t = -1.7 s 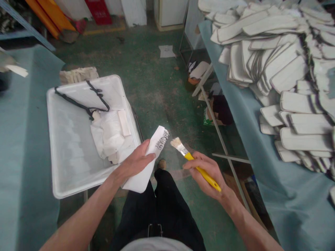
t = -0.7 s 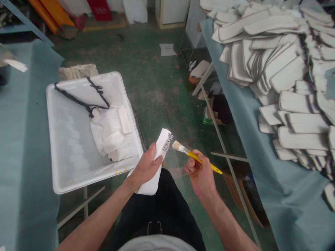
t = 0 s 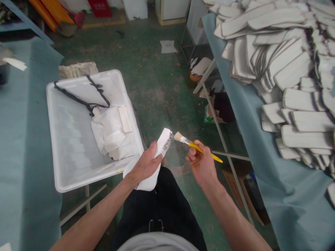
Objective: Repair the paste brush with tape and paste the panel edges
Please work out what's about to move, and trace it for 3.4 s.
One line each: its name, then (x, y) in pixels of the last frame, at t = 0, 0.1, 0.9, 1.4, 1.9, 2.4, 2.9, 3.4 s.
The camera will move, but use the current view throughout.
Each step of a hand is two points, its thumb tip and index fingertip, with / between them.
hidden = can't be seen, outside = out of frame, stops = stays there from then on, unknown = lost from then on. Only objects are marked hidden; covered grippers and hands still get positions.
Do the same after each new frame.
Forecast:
stack of white fabric panels: (153, 162) (153, 161) (151, 161) (151, 163) (149, 165) (145, 164) (152, 173) hidden
yellow-handled paste brush: (197, 147) (186, 160) (188, 149) (194, 149) (188, 158) (197, 155) stops
left hand: (160, 154)/(162, 147) (160, 153)/(161, 147) (159, 154)/(161, 146) (159, 156)/(161, 148) (158, 158)/(160, 151) (154, 157)/(154, 149) (163, 165)/(164, 155) unknown
right hand: (192, 151)/(189, 150) (190, 151)/(187, 151) (187, 147)/(181, 151) (186, 151)/(180, 155) (183, 153)/(178, 159) (202, 152)/(197, 154) (203, 154)/(203, 156) (200, 154)/(192, 154)

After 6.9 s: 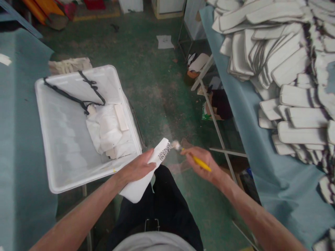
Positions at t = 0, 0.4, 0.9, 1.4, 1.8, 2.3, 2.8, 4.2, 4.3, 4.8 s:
stack of white fabric panels: hidden (144, 170) (150, 173) (152, 172) (152, 169) (151, 165) (149, 164) (145, 171) (147, 174) (152, 184)
yellow-handled paste brush: (191, 156) (214, 149) (213, 152) (211, 148) (193, 168) (200, 142) (196, 145) (204, 152) (206, 154) (212, 165)
right hand: (187, 159)/(180, 160) (206, 148)/(201, 152) (216, 149)/(218, 151) (206, 150)/(197, 154) (194, 153)/(186, 160) (195, 146)/(188, 151) (189, 146)/(183, 152) (205, 150)/(212, 158) (207, 150)/(213, 162) (205, 153)/(212, 162)

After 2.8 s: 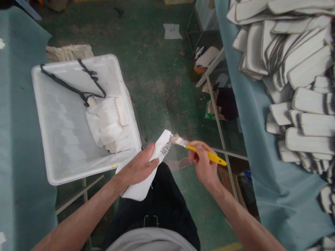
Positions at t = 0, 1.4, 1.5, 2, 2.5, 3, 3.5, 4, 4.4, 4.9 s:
stack of white fabric panels: (148, 166) (142, 174) (145, 178) (149, 191) (155, 203) (155, 200) (149, 178) (147, 179) (145, 181) (142, 187)
yellow-handled paste brush: (198, 151) (207, 158) (209, 160) (214, 173) (219, 187) (205, 178) (199, 175) (198, 174) (189, 178) (191, 175)
left hand: (158, 157)/(159, 150) (154, 160)/(155, 148) (157, 163)/(156, 149) (163, 177)/(164, 160) (166, 190)/(168, 166) (164, 191)/(167, 170) (157, 171)/(160, 154) (154, 168)/(154, 160) (152, 171)/(153, 164) (150, 176)/(152, 166)
right hand: (191, 151)/(184, 156) (208, 156)/(214, 166) (210, 157)/(216, 169) (208, 160)/(215, 171) (213, 165)/(216, 177) (211, 169)/(213, 178) (198, 165)/(191, 169) (197, 163)/(191, 167) (189, 163)/(184, 165) (193, 166)/(186, 173)

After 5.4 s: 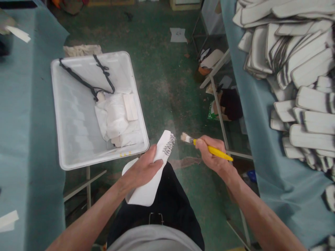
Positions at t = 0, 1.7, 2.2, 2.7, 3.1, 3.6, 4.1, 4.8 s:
stack of white fabric panels: hidden (154, 167) (153, 167) (155, 165) (156, 162) (167, 163) (164, 165) (158, 160)
yellow-handled paste brush: (206, 148) (194, 148) (208, 147) (209, 141) (220, 139) (231, 147) (225, 142) (211, 134)
right hand: (194, 144)/(195, 155) (192, 139)/(192, 150) (198, 136)/(197, 149) (203, 132)/(205, 146) (234, 127)/(228, 146) (231, 125)/(227, 145) (228, 125)/(225, 143) (227, 122)/(206, 132)

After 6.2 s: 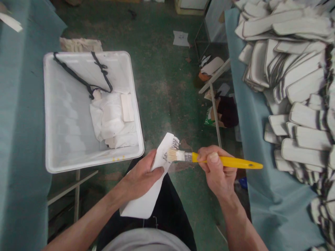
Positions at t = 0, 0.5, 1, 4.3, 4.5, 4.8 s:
yellow-handled paste brush: (212, 160) (199, 157) (205, 173) (208, 153) (199, 150) (201, 156)
right hand: (211, 153)/(198, 163) (191, 155)/(188, 163) (194, 159)/(190, 167) (197, 145)/(193, 154) (195, 146)/(192, 156) (193, 151)/(191, 161)

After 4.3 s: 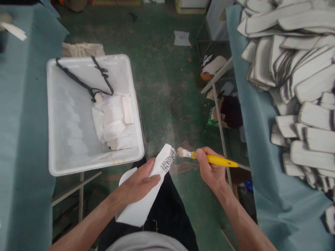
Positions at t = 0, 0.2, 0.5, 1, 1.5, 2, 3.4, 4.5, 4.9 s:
stack of white fabric panels: (148, 185) (147, 184) (149, 184) (150, 187) (142, 181) (147, 186) (152, 187) (152, 183) (151, 183)
yellow-handled paste brush: (206, 158) (197, 155) (198, 162) (191, 174) (212, 164) (214, 167) (238, 185) (201, 183) (196, 184)
left hand: (161, 175)/(165, 163) (161, 174)/(164, 161) (162, 172)/(165, 162) (161, 174)/(164, 164) (155, 166)/(154, 152) (162, 167)/(159, 152) (167, 173)/(169, 161) (164, 169)/(166, 157) (162, 171)/(165, 157)
right hand: (194, 150)/(191, 159) (192, 151)/(190, 161) (190, 157)/(188, 167) (185, 165)/(185, 172) (222, 152)/(214, 165) (210, 151)/(213, 164) (226, 172)/(215, 177) (198, 162)/(191, 182) (197, 162)/(189, 179)

